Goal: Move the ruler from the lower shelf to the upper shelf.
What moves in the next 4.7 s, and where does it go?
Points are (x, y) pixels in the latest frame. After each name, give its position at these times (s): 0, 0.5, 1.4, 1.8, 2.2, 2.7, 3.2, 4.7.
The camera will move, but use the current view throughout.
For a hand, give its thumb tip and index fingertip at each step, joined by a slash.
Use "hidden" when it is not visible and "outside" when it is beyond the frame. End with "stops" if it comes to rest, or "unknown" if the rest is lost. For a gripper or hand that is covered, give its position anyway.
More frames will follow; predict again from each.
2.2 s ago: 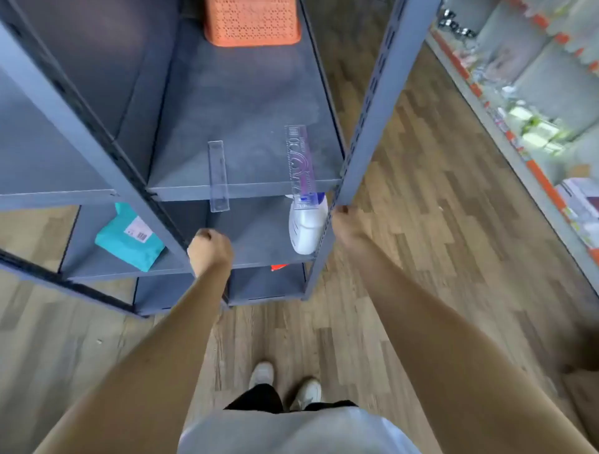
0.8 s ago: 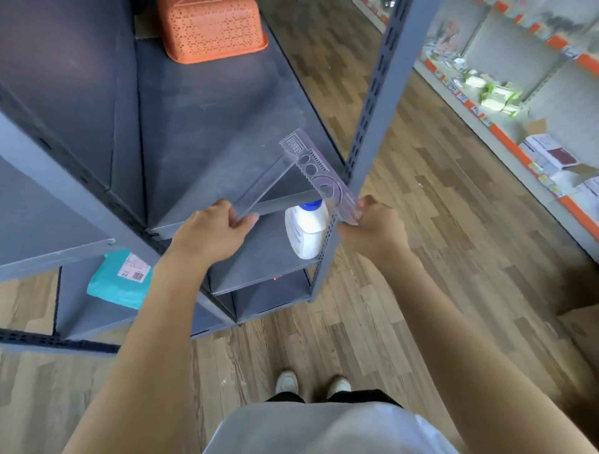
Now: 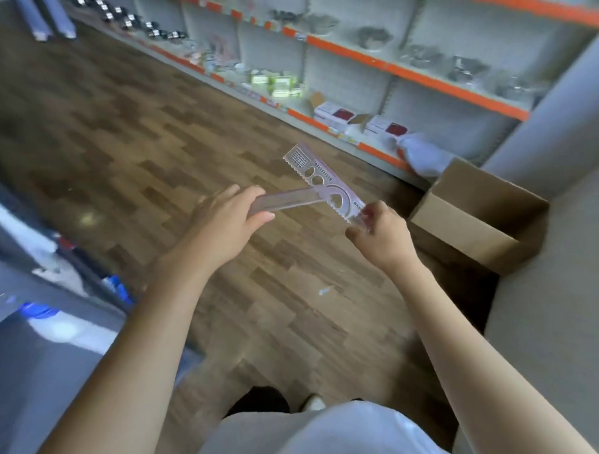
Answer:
short clear ruler: (284, 199) (379, 142) (441, 36) (465, 10) outside outside outside outside
wide pink stencil ruler: (327, 186) (411, 148) (462, 47) (489, 5) outside outside outside outside
left hand: (270, 205)/(264, 192) (367, 144)/(365, 130) (433, 35)/(432, 27) (455, 13)/(454, 5) outside outside outside outside
right hand: (349, 226)/(363, 211) (415, 169)/(431, 159) (463, 60)/(474, 60) (488, 26)/(500, 21) (496, 3)/outside outside outside (564, 1)/outside

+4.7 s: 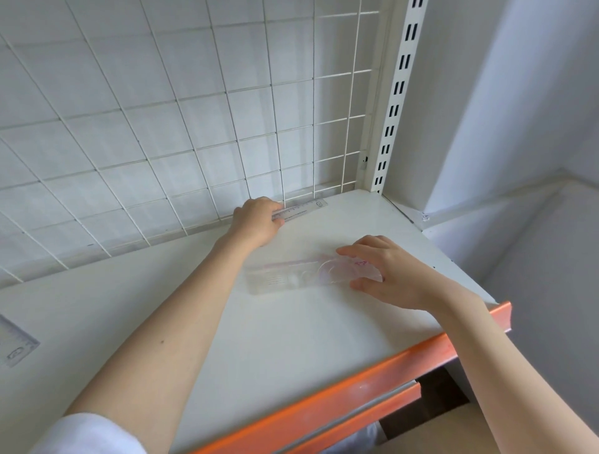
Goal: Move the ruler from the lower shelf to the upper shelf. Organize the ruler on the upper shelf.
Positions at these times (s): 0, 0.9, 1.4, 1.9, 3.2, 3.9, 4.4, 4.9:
wide pink stencil ruler: (316, 273) (315, 287) (317, 294) (350, 305) (365, 321) (346, 322) stops
left hand: (280, 214)/(281, 203) (266, 216)/(280, 208) (267, 222)/(279, 208) (237, 248)/(255, 233) (233, 320)/(231, 300) outside outside outside
right hand: (348, 277)/(332, 245) (352, 290)/(334, 257) (362, 300)/(343, 266) (392, 317)/(364, 284) (333, 321)/(328, 271) outside/(14, 347) outside outside/(16, 325)

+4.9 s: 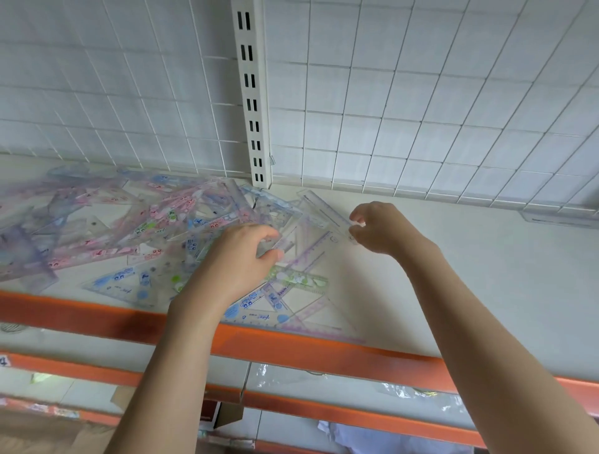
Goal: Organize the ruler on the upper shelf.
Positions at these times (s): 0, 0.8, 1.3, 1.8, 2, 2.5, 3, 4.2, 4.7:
short clear ruler: (328, 214) (335, 218) (335, 216) (330, 204) (344, 191) (361, 205) (353, 212) (483, 213) outside
blue patterned ruler: (283, 205) (283, 205) (283, 205) (283, 205) (283, 205) (299, 211) (299, 208) (399, 191) (515, 220)
left hand: (280, 245)/(279, 226) (268, 233)/(273, 218) (272, 236)/(274, 221) (279, 228)/(279, 213) (293, 230)/(293, 217) (275, 206)/(299, 200) (292, 202)/(312, 195) (395, 198)/(409, 169) (515, 218)/(505, 218)
right hand: (355, 226)/(351, 219) (342, 225)/(346, 212) (343, 221)/(349, 208) (356, 218)/(342, 219) (363, 214)/(351, 212) (379, 236)/(371, 225) (359, 234)/(364, 218) (478, 234)/(487, 232) outside

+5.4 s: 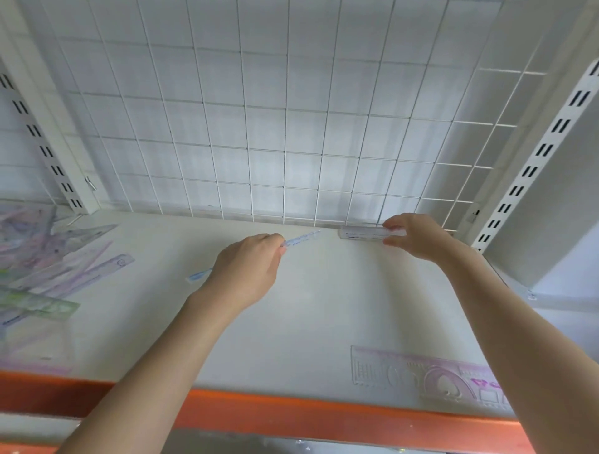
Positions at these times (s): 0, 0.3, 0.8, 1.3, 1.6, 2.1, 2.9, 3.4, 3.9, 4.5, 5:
blue patterned ruler: (262, 254) (273, 255) (325, 254) (378, 260) (387, 264) (388, 266) (391, 261) (397, 262) (381, 261) (390, 260) (390, 260)
left hand: (280, 240)/(277, 248) (294, 256)/(292, 237) (335, 263)/(340, 240) (388, 273)/(394, 248) (394, 276)/(400, 256) (386, 271)/(390, 242) (380, 271)/(361, 273) (377, 270)/(363, 272) (341, 262)/(331, 253) (129, 269)/(143, 259) outside/(22, 257)
right hand: (386, 239)/(384, 224) (387, 243)/(388, 224) (408, 239)/(405, 225) (455, 256)/(449, 244) (457, 262)/(450, 251) (456, 262)/(447, 250) (444, 258)/(435, 247) (418, 249)/(413, 245) (385, 249)/(387, 243) (184, 261)/(189, 244) (78, 272)/(91, 257)

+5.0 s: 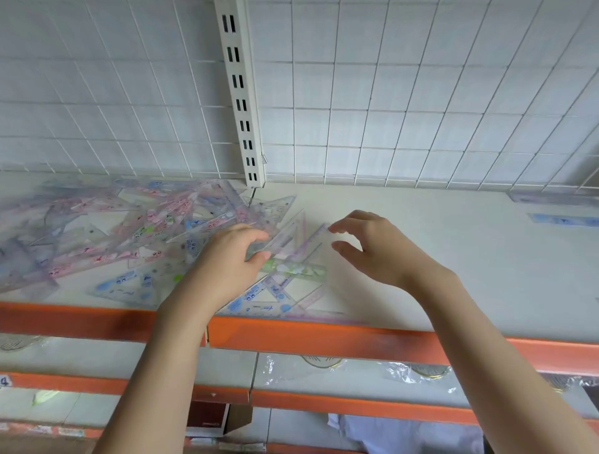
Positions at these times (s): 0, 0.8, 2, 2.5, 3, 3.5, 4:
short purple-tinted ruler: (299, 255) (306, 251) (319, 260) (321, 259) (353, 240) (345, 229) (361, 218)
green patterned ruler: (278, 267) (278, 267) (278, 267) (278, 267) (304, 268) (296, 266) (314, 243)
left hand: (268, 246)/(270, 228) (279, 239)/(277, 216) (305, 242)/(298, 223) (303, 239)/(297, 220) (300, 264)/(303, 234) (285, 274)/(309, 261) (311, 242)/(320, 241)
right hand: (333, 239)/(327, 226) (319, 246)/(312, 223) (342, 253)/(333, 241) (347, 257)/(337, 242) (385, 238)/(377, 241) (362, 249)/(368, 237) (379, 237)/(382, 220)

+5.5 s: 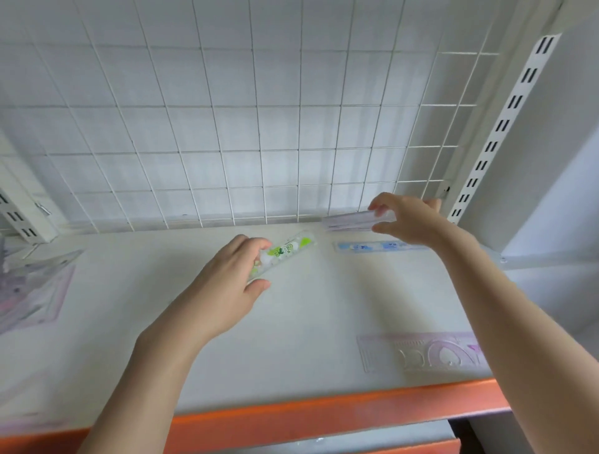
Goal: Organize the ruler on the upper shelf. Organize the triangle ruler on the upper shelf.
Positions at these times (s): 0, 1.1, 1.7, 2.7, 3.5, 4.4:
green patterned ruler: (267, 258) (292, 246) (341, 262) (420, 260) (409, 264) (349, 270)
left hand: (270, 273)/(273, 238) (278, 252)/(286, 242) (311, 236)/(283, 185) (372, 242)/(362, 242) (400, 283)/(374, 271) (116, 304)/(130, 275)
right hand: (373, 221)/(372, 207) (375, 222)/(371, 209) (379, 240)/(372, 228) (446, 249)/(437, 240) (436, 253)/(428, 243) (176, 296)/(172, 275)

